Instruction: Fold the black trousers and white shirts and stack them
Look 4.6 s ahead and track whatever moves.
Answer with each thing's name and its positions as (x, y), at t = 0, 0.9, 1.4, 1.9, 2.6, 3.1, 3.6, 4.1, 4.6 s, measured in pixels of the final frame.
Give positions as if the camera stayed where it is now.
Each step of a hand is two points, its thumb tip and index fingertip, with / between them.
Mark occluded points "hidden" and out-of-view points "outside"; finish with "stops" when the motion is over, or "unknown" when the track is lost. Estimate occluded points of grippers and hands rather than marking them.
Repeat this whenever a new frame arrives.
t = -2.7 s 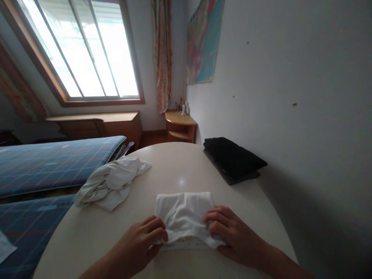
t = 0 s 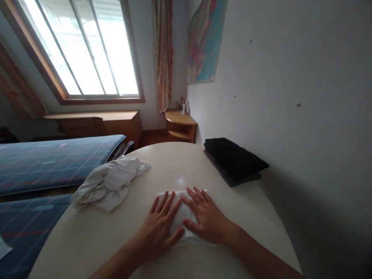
folded white shirt: (184, 218) (196, 225) (197, 222) (196, 218) (216, 153) (233, 151) stops
left hand: (181, 229)/(182, 199) (178, 236)/(186, 239) (180, 232)/(189, 208) (181, 231)/(185, 205) (171, 214)/(172, 193) (171, 215)/(172, 192) (171, 215)/(174, 194) stops
right hand: (183, 223)/(180, 197) (204, 203)/(212, 211) (202, 198)/(207, 201) (200, 193)/(202, 191) (213, 138)/(212, 132) (237, 142)/(238, 142) (229, 136)/(229, 133) (215, 145)/(218, 140) (234, 142)/(234, 143)

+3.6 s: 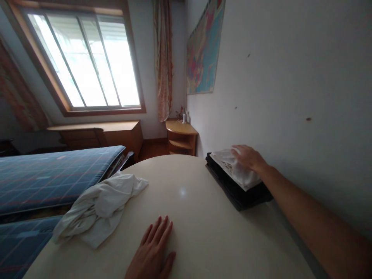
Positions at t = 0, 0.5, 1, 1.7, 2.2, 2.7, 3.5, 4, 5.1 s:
crumpled white long-sleeved shirt: (99, 208) (99, 208) (99, 208) (100, 200) (136, 196) (172, 214) (172, 225) (170, 229) (175, 227)
left hand: (169, 251)/(172, 223) (169, 251)/(174, 224) (169, 251)/(174, 225) (125, 205)/(119, 190) (147, 218)/(155, 202) (168, 228)/(175, 201) (163, 224)/(164, 196) (148, 196)/(149, 186) (160, 219)/(167, 195)
right hand: (232, 151)/(232, 147) (218, 161)/(221, 155) (239, 158)/(239, 158) (206, 207)/(204, 198) (198, 217)/(197, 200) (201, 211)/(197, 209) (195, 224)/(196, 201) (208, 210)/(206, 216) (215, 202)/(213, 191)

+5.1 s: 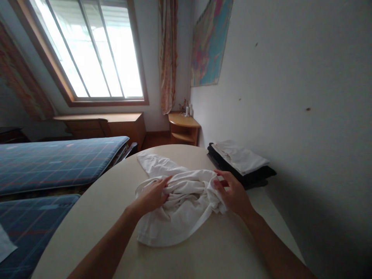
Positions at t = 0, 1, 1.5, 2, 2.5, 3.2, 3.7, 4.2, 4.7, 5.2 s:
crumpled white long-sleeved shirt: (179, 201) (177, 215) (176, 226) (176, 217) (175, 219) (181, 219) (180, 221) (180, 227) (182, 225) (185, 229)
left hand: (165, 195)/(172, 177) (174, 196)/(171, 199) (192, 203)/(196, 181) (168, 170)/(167, 170) (156, 165)/(153, 159) (165, 174)/(165, 178) (142, 161)/(141, 157) (186, 192)/(187, 197) (161, 165)/(163, 168) (178, 183)/(178, 183)
right hand: (215, 181)/(213, 173) (222, 179)/(222, 183) (211, 194)/(210, 194) (223, 177)/(218, 172) (203, 195)/(202, 180) (219, 179)/(220, 175) (217, 183)/(214, 183) (198, 204)/(194, 192) (218, 179)/(216, 178) (214, 185)/(212, 182)

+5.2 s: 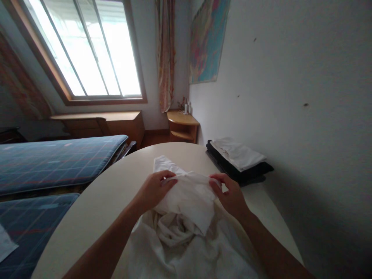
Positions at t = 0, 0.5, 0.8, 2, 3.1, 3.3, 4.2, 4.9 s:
crumpled white long-sleeved shirt: (183, 225) (186, 229) (191, 236) (185, 229) stops
left hand: (176, 180)/(176, 180) (187, 205)/(188, 200) (189, 227)/(198, 231) (177, 205)/(182, 181) (159, 187)/(160, 187) (155, 182)/(154, 185) (171, 196)/(170, 198) (169, 183)/(169, 186)
right hand: (212, 182)/(210, 179) (211, 180)/(209, 179) (203, 210)/(196, 190) (217, 200)/(203, 195) (217, 186)/(208, 184) (218, 183)/(211, 181) (215, 183)/(210, 182) (213, 185)/(208, 179)

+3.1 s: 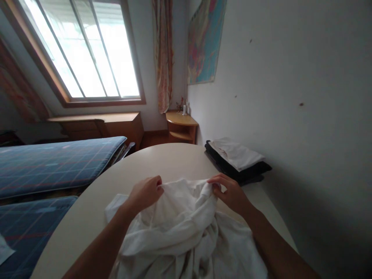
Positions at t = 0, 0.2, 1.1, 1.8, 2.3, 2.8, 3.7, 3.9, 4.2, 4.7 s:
crumpled white long-sleeved shirt: (183, 232) (183, 231) (183, 231) (183, 230) (183, 228) (179, 225) (171, 215) (171, 215) (170, 212) (168, 210)
left hand: (158, 188)/(160, 188) (154, 183)/(153, 187) (170, 197)/(169, 199) (168, 184)/(168, 187) (169, 180)/(169, 183) (156, 178)/(155, 177) (138, 183)/(136, 174) (138, 189)/(135, 186) (127, 173)/(125, 175) (137, 195)/(131, 195)
right hand: (216, 186)/(208, 184) (217, 183)/(210, 181) (215, 183)/(210, 183) (213, 185)/(207, 179) (206, 192)/(204, 182) (206, 184)/(202, 178) (208, 197)/(196, 184) (201, 201)/(195, 197) (218, 180)/(214, 180) (191, 198)/(188, 188)

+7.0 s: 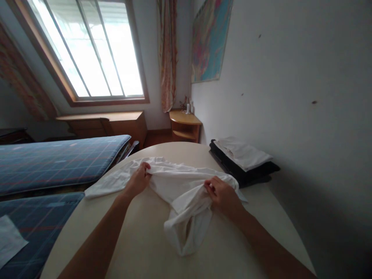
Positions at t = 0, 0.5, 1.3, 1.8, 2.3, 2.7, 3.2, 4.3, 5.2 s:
crumpled white long-sleeved shirt: (179, 191) (178, 185) (178, 184) (178, 184) (180, 184) (179, 184) (177, 183) (181, 185) (179, 185)
left hand: (149, 174)/(150, 168) (146, 173)/(146, 166) (149, 167)/(148, 165) (157, 184)/(155, 170) (160, 190)/(147, 170) (162, 186)/(143, 168) (158, 183)/(146, 176) (187, 215)/(190, 212) (177, 203)/(180, 202)
right hand: (207, 185)/(205, 187) (233, 175)/(226, 170) (222, 177)/(219, 177) (207, 189)/(202, 178) (227, 174)/(224, 174) (224, 192)/(210, 186) (201, 223)/(201, 218) (189, 211)/(190, 212) (197, 198)/(194, 198)

